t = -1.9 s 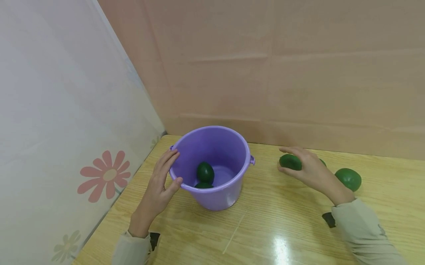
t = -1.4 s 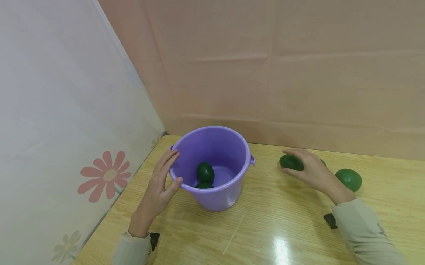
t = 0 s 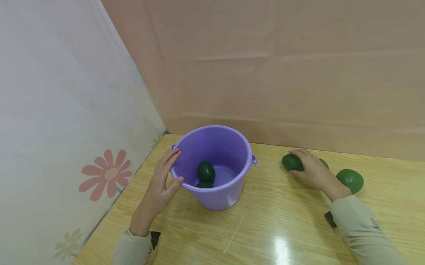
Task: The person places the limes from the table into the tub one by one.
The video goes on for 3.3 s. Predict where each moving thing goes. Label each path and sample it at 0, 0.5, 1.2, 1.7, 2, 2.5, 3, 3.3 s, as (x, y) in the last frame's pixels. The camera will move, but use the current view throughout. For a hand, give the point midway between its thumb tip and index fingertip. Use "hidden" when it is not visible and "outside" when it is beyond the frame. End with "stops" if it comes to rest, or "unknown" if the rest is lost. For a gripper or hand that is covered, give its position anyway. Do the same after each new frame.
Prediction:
green lime: (294, 163) (290, 167) (287, 171) (287, 170) (286, 169) (284, 166) (282, 160) hidden
right hand: (295, 163) (291, 169) (286, 172) (286, 171) (284, 170) (282, 167) (281, 162) unknown

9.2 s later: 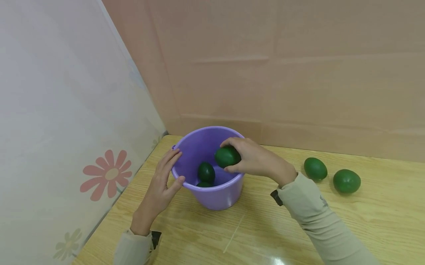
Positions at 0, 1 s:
green lime: (228, 156) (224, 175)

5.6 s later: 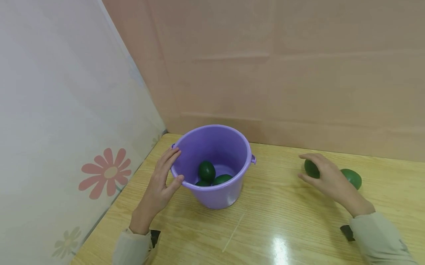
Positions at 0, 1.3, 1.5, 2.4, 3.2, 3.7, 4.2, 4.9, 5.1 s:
green lime: (314, 168) (314, 167) (314, 168) (308, 176) (307, 173) (305, 169) (301, 164) (289, 160) (286, 157)
right hand: (304, 167) (317, 168) (318, 170) (306, 177) (305, 173) (302, 168) (298, 165) (288, 159) (287, 158)

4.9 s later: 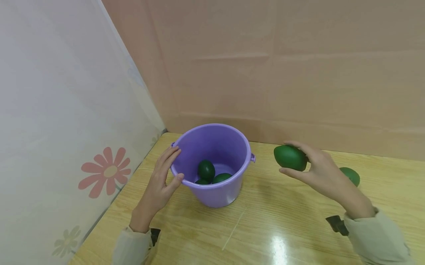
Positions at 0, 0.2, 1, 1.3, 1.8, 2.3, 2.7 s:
green lime: (290, 158) (288, 155) (277, 150) (272, 149) (262, 146) (252, 145) (244, 145)
right hand: (288, 158) (287, 157) (276, 153) (271, 152) (259, 150) (249, 149) (241, 149)

